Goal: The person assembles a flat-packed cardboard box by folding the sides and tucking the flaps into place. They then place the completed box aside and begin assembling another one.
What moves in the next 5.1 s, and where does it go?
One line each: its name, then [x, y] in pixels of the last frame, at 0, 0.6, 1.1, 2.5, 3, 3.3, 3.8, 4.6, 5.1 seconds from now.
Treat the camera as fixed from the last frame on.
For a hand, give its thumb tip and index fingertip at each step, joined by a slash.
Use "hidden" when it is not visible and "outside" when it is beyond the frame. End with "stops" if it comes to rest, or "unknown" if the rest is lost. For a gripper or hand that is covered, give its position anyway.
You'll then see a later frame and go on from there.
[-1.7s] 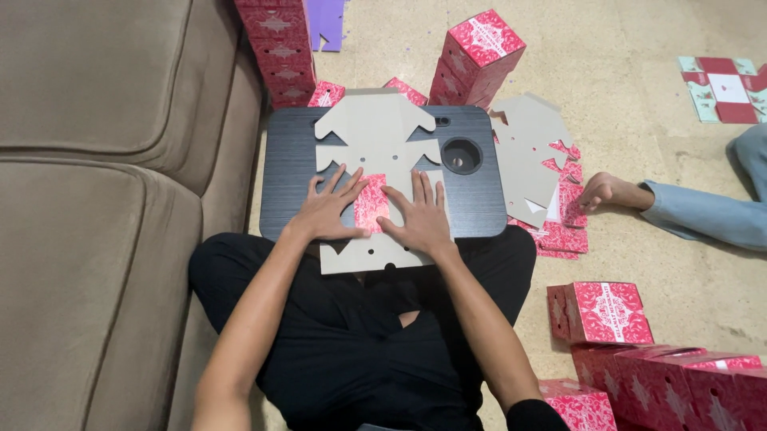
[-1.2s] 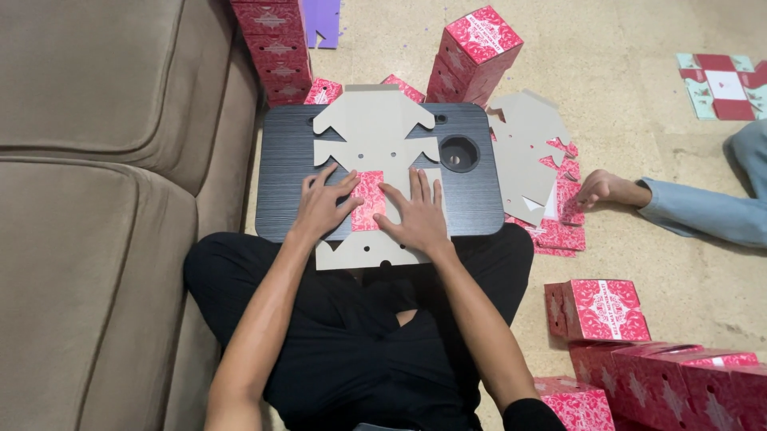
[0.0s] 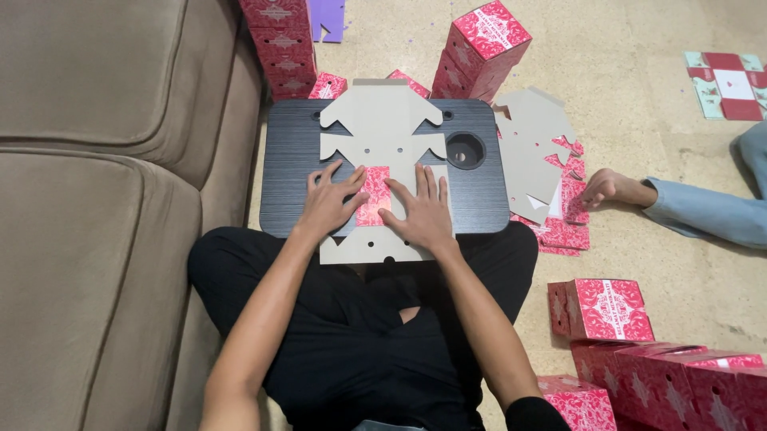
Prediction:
left hand: [368, 196]/[368, 176] [370, 232]/[367, 177] [368, 197]/[367, 180] [370, 234]/[366, 173] [386, 218]/[381, 168] [359, 195]/[348, 203] [358, 226]/[372, 204] [375, 216]/[371, 191] [378, 217]/[377, 200]
right hand: [377, 210]/[385, 181] [376, 211]/[385, 181] [377, 210]/[385, 180] [377, 208]/[384, 180] [391, 196]/[397, 174] [387, 198]/[397, 176] [387, 199]/[397, 177] [463, 173]/[433, 166] [424, 206]/[410, 193]

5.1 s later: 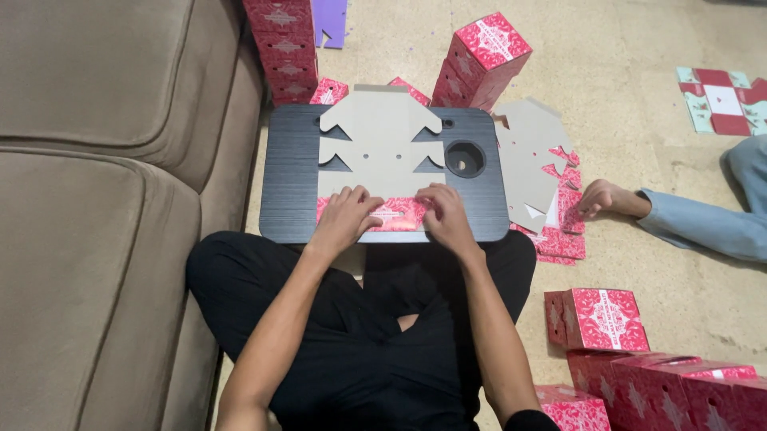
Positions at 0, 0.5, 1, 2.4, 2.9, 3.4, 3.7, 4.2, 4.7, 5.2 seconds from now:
red patterned cardboard box blank: [381, 168] [383, 167] [383, 166] [385, 164] [385, 162] [383, 163] [385, 161] [383, 161] [383, 162] [397, 165]
left hand: [383, 222]/[382, 204] [389, 230]/[379, 209] [381, 231]/[381, 215] [371, 229]/[342, 193] [369, 225]/[360, 188] [383, 221]/[360, 187] [382, 220]/[362, 186] [370, 223]/[330, 167] [370, 227]/[338, 165] [340, 197]/[321, 151]
right hand: [429, 212]/[415, 199] [391, 228]/[410, 189] [387, 234]/[409, 185] [397, 226]/[414, 185] [390, 220]/[415, 179] [392, 219]/[413, 177] [384, 219]/[413, 177] [396, 225]/[414, 180] [416, 223]/[425, 179] [404, 250]/[402, 249]

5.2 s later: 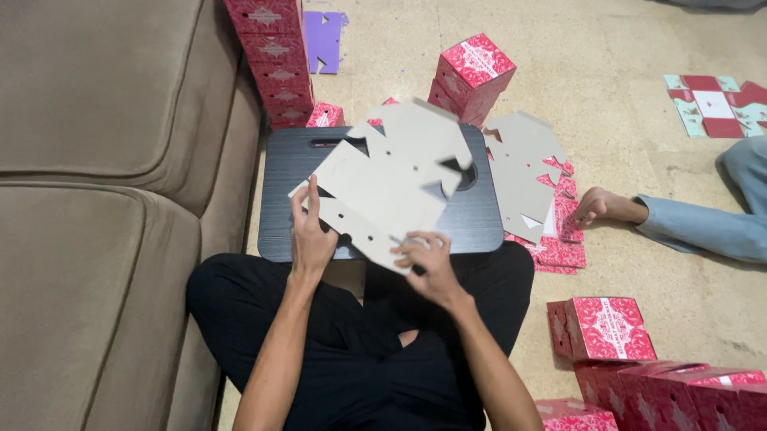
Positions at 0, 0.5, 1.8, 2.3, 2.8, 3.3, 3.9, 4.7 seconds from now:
red patterned cardboard box blank: [389, 186] [418, 225] [404, 202] [405, 199] stops
left hand: [335, 218]/[314, 175] [328, 235]/[350, 206] [319, 262]/[325, 235] [326, 211]/[316, 213] [325, 211]/[329, 200] [331, 222]/[329, 198] stops
right hand: [400, 268]/[398, 268] [358, 331]/[349, 281] [340, 222]/[342, 203] [341, 227]/[341, 207] [337, 209]/[343, 197] [330, 221]/[350, 180] stops

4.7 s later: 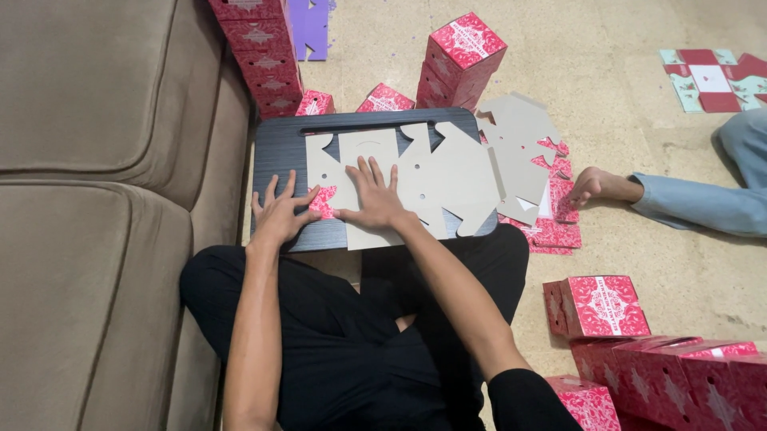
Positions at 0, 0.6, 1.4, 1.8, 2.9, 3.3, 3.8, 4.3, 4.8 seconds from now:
left hand: [321, 215]/[321, 190] [316, 199]/[322, 190] [323, 216]/[266, 171] [320, 217]/[268, 173] [294, 203]/[285, 181] [315, 165]/[296, 144] [335, 166]/[316, 129] [344, 195]/[331, 181] [348, 204]/[332, 191]
right hand: [329, 212]/[346, 167] [336, 208]/[347, 170] [333, 214]/[347, 170] [325, 214]/[350, 165] [326, 210]/[348, 168] [328, 219]/[344, 173] [332, 219]/[345, 175] [332, 216]/[347, 174] [341, 196]/[343, 170]

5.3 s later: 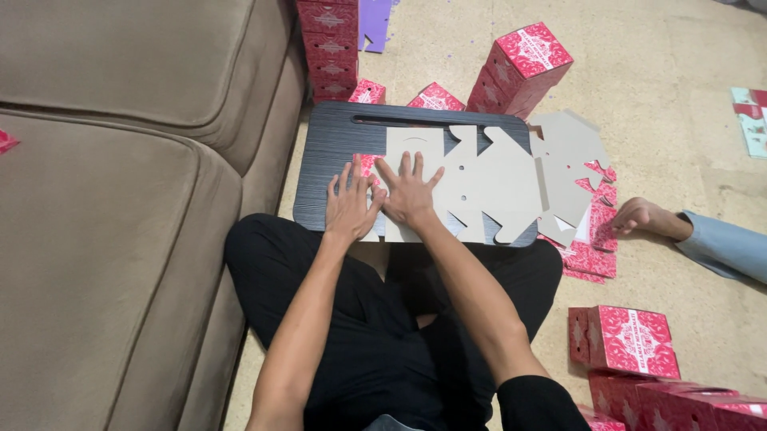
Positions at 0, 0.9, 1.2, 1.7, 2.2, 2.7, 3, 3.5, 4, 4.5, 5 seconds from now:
left hand: [385, 188]/[372, 180] [386, 185]/[370, 162] stops

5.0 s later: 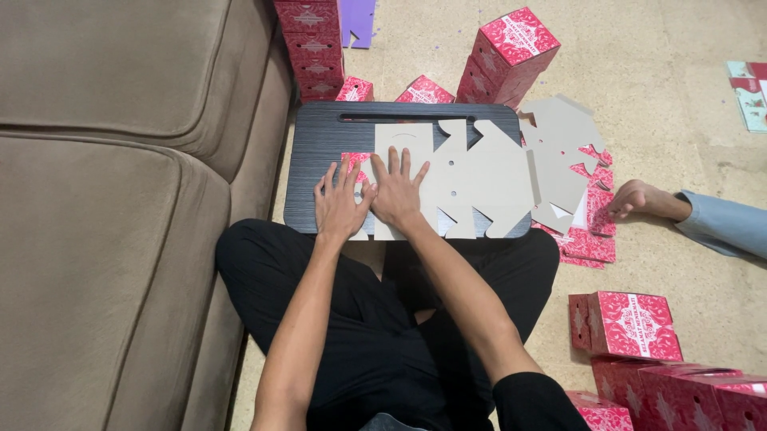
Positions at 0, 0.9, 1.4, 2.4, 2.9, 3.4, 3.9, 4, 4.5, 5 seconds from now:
left hand: [376, 185]/[359, 164] [378, 184]/[359, 163] [376, 183]/[361, 165] [381, 186]/[363, 178] [388, 241]/[404, 220] [412, 209]/[405, 203] [411, 204]/[392, 189] [410, 204]/[390, 190] [413, 207]/[389, 183] [412, 209]/[395, 191]
right hand: [371, 182]/[370, 156] [365, 180]/[365, 156] [371, 182]/[371, 160] [460, 255]/[452, 233] [462, 252]/[454, 232] [468, 230]/[463, 224] [439, 208]/[455, 186] [439, 205]/[446, 184] [418, 204]/[414, 181] [418, 204]/[405, 187]

